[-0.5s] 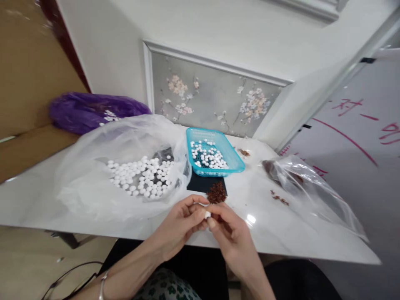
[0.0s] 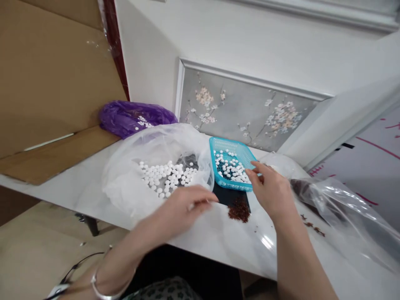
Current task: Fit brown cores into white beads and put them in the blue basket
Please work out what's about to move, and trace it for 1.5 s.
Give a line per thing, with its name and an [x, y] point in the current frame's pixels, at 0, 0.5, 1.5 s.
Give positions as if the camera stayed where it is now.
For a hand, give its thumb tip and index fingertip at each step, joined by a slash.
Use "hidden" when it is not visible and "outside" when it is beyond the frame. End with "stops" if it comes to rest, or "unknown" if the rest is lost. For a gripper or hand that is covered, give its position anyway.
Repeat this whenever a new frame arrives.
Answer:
left hand: [211, 205]/[221, 206] [178, 178]/[184, 181] [185, 171]/[189, 162]
right hand: [248, 170]/[247, 163] [246, 212]/[238, 211] [239, 226]/[231, 222]

